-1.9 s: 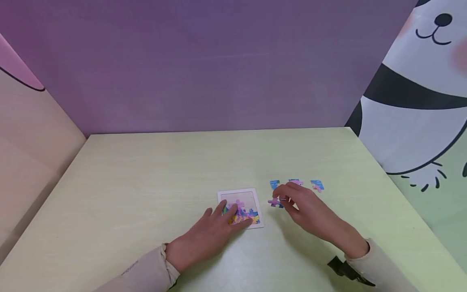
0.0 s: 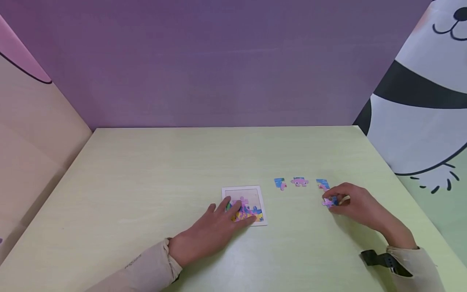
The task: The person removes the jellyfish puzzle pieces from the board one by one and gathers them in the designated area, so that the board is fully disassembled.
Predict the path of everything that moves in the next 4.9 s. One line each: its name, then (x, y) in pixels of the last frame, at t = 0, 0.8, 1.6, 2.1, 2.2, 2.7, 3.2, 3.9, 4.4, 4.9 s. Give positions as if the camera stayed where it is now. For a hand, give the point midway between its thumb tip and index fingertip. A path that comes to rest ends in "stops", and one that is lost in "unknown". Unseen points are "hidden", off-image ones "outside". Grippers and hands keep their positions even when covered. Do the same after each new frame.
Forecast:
left hand: (249, 218) (249, 218) (250, 217) (250, 218) (249, 218) (240, 222) stops
right hand: (331, 203) (333, 204) (307, 188) (273, 185) (269, 186) (254, 190) (249, 201) stops

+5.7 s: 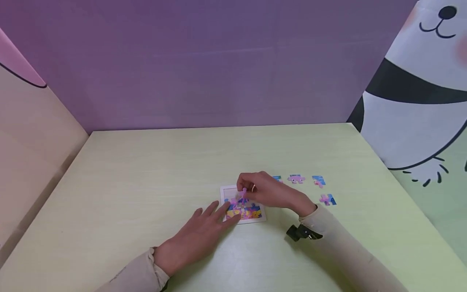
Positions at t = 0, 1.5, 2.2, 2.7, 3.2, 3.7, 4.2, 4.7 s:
pink cross-shaped puzzle piece: (243, 195) (284, 194) (299, 192) (300, 195) stops
right hand: (251, 194) (289, 193) (302, 191) (303, 197) (305, 198) (304, 199) (298, 193) (278, 188)

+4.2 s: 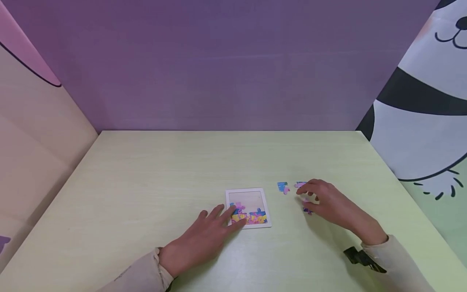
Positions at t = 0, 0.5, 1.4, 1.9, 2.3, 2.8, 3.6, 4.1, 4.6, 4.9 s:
green and pink edge puzzle piece: (237, 208) (237, 208) (237, 208) (236, 206) (235, 207) (236, 207) (236, 207) (235, 206) (236, 207) (242, 193)
left hand: (241, 223) (242, 223) (246, 229) (246, 233) (245, 231) (251, 239) (253, 245) stops
right hand: (305, 200) (285, 194) (250, 194) (243, 203) (243, 204) (244, 205) (243, 208) (242, 208) (245, 204) (252, 193)

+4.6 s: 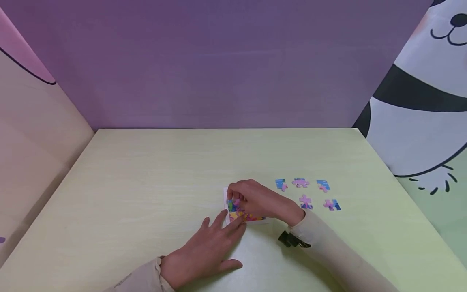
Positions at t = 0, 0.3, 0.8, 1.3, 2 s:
green and pink edge puzzle piece: (234, 204) (240, 190) (263, 188) (276, 187) (283, 195)
right hand: (243, 201) (250, 190) (271, 186) (284, 186) (289, 193)

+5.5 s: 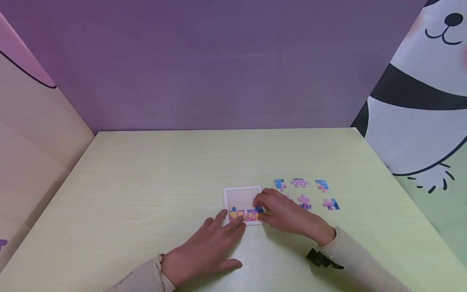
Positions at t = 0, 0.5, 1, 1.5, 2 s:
yellow and blue corner puzzle piece: (258, 214) (258, 214) (259, 213) (259, 214) (271, 214)
right hand: (265, 211) (264, 211) (265, 211) (267, 207) (277, 208)

